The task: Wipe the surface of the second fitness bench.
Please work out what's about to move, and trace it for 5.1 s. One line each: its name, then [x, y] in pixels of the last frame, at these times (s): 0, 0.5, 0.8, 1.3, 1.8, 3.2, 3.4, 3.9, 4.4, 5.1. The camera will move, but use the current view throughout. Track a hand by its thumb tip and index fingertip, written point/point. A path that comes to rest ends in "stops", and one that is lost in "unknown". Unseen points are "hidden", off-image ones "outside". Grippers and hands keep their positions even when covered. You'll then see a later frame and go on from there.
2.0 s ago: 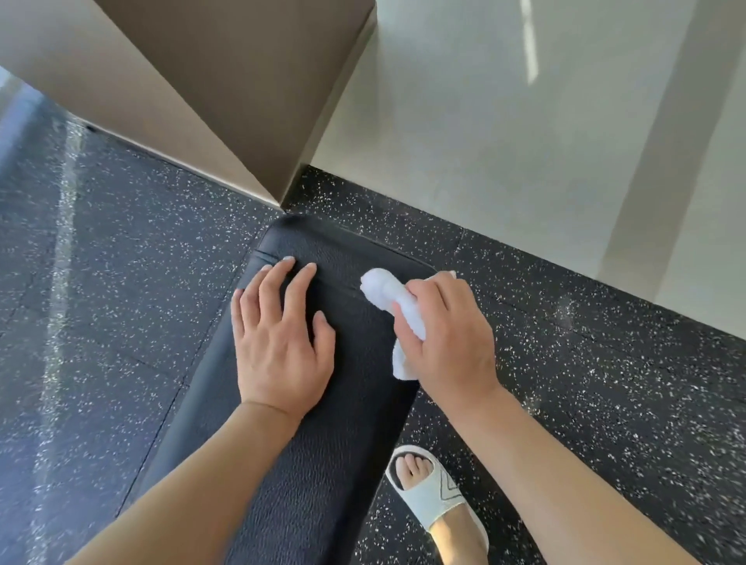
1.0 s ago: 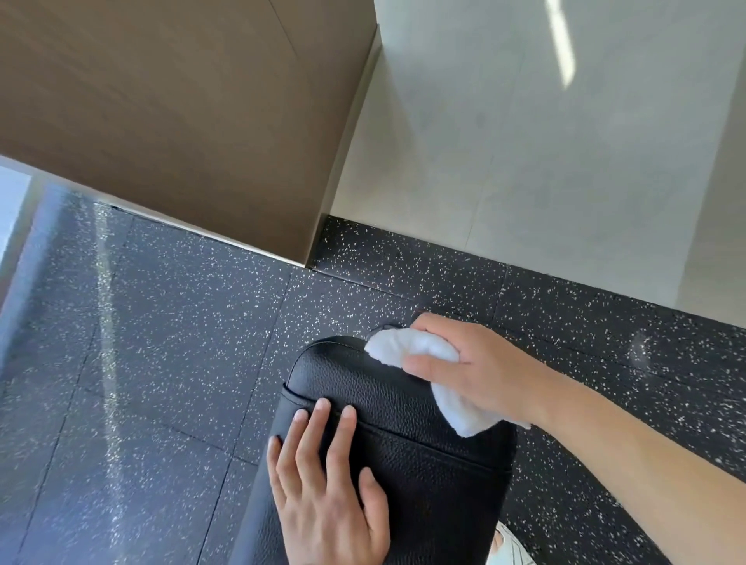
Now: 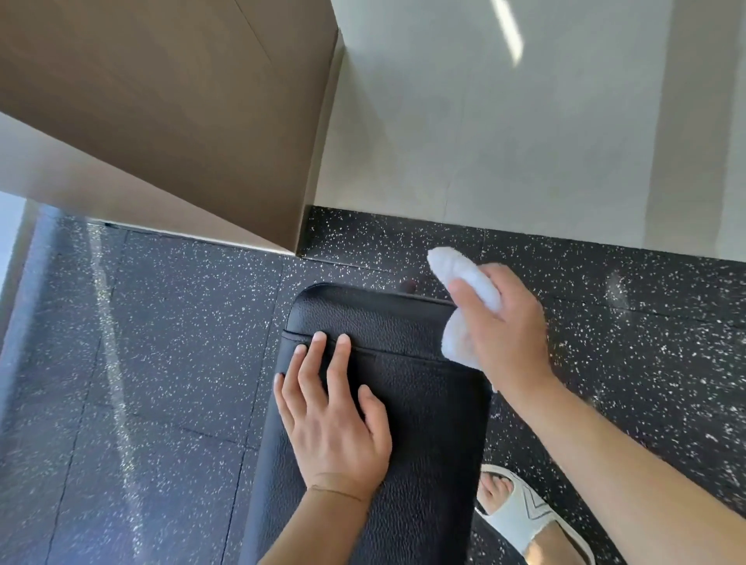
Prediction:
small white towel: [470, 297] [493, 434] [502, 402] [490, 467] [494, 406] outside [470, 543] outside outside outside
left hand: [361, 387]/[340, 337] [362, 391]/[341, 343] [357, 391]/[340, 343] [359, 392]/[341, 344] [362, 396]/[344, 344] outside/[356, 561] outside/[358, 564] outside/[357, 563] outside outside
right hand: [457, 281]/[462, 292] [494, 424]/[499, 427] [505, 384]/[506, 394] [492, 455]/[493, 465] [505, 399]/[503, 395] outside [479, 538]/[484, 533] outside outside outside

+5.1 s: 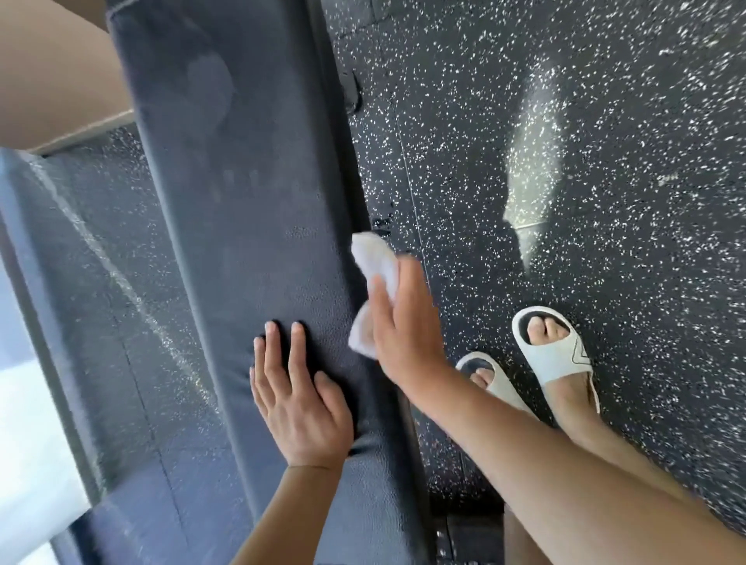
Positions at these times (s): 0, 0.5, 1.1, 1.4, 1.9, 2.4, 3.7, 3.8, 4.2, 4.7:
small white towel: [375, 283] [410, 451] [393, 380] [430, 556] [382, 337] [305, 278] [185, 325] [192, 325] [138, 69] [185, 100]
left hand: [314, 371]/[290, 326] [313, 374]/[289, 327] [310, 378]/[287, 332] [310, 377]/[288, 332] [312, 379]/[288, 333] [317, 377]/[288, 331] [327, 376]/[303, 335] [324, 373]/[305, 329] [216, 237]/[190, 207] [218, 218]/[194, 202]
right hand: [378, 276]/[386, 283] [409, 446]/[411, 445] [399, 377]/[403, 377] [430, 551]/[430, 548] [388, 332]/[393, 336] [326, 283]/[308, 267] [191, 320]/[185, 319] [188, 313]/[194, 315] [156, 63]/[138, 60] [197, 80]/[185, 88]

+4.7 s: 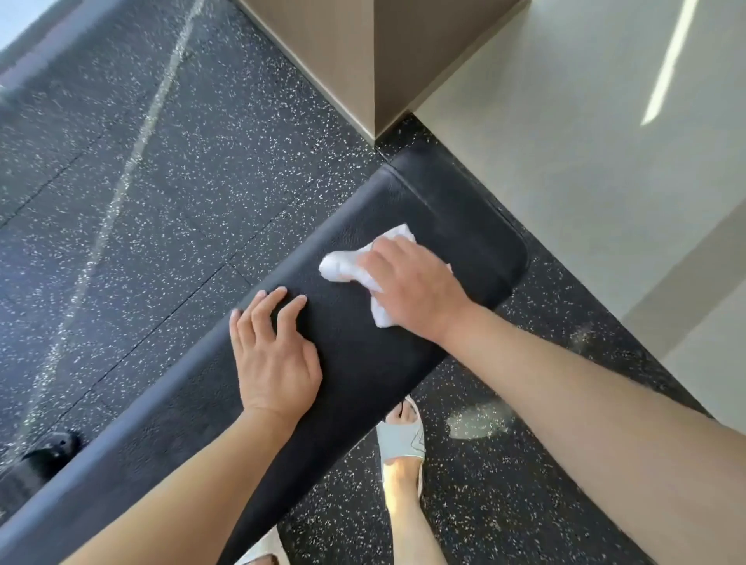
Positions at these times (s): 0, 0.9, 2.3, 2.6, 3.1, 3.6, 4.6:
small white towel: [367, 270] [249, 337] [174, 464] outside [295, 356] [187, 503] hidden
left hand: [293, 339]/[293, 302] [198, 473]/[197, 427] outside outside/[42, 554] [163, 554]/[150, 510] [147, 563]/[139, 516] unknown
right hand: [387, 278]/[375, 263] [251, 346]/[251, 329] [187, 482]/[161, 451] outside [314, 368]/[305, 364] [199, 509]/[188, 495] unknown

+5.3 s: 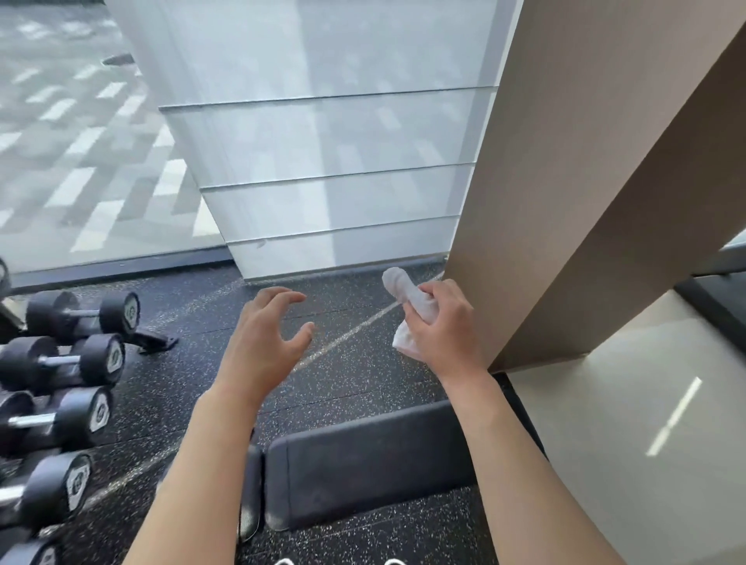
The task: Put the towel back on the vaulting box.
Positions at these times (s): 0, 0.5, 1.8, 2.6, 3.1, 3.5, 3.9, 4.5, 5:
small white towel: [414, 306] [371, 319] hidden hidden hidden hidden hidden hidden hidden
left hand: [312, 324]/[305, 299] [250, 376]/[239, 347] unknown
right hand: [406, 303]/[417, 296] [363, 316]/[372, 307] unknown

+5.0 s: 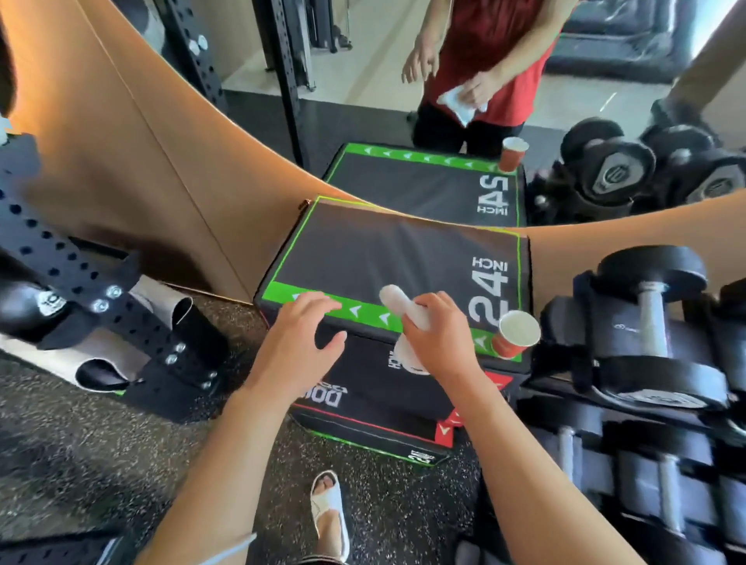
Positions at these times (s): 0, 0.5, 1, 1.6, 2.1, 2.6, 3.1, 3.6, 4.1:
small white towel: [409, 320] [388, 288] [400, 304] [394, 290] [394, 293] [389, 295] [387, 297] [382, 291] [352, 252]
left hand: [340, 333]/[339, 308] [347, 302]/[351, 286] [384, 316]/[380, 306] [357, 300]/[357, 294] [382, 311]/[387, 292] [369, 302]/[373, 288] [356, 304]/[369, 286] [366, 311]/[373, 285] [338, 265]/[344, 249]
right hand: [408, 316]/[411, 317] [380, 291]/[392, 281] [414, 301]/[424, 296] [427, 287]/[429, 280] [406, 304]/[423, 294] [408, 308]/[420, 309] [412, 318]/[420, 313] [380, 316]/[382, 292] [353, 275]/[354, 253]

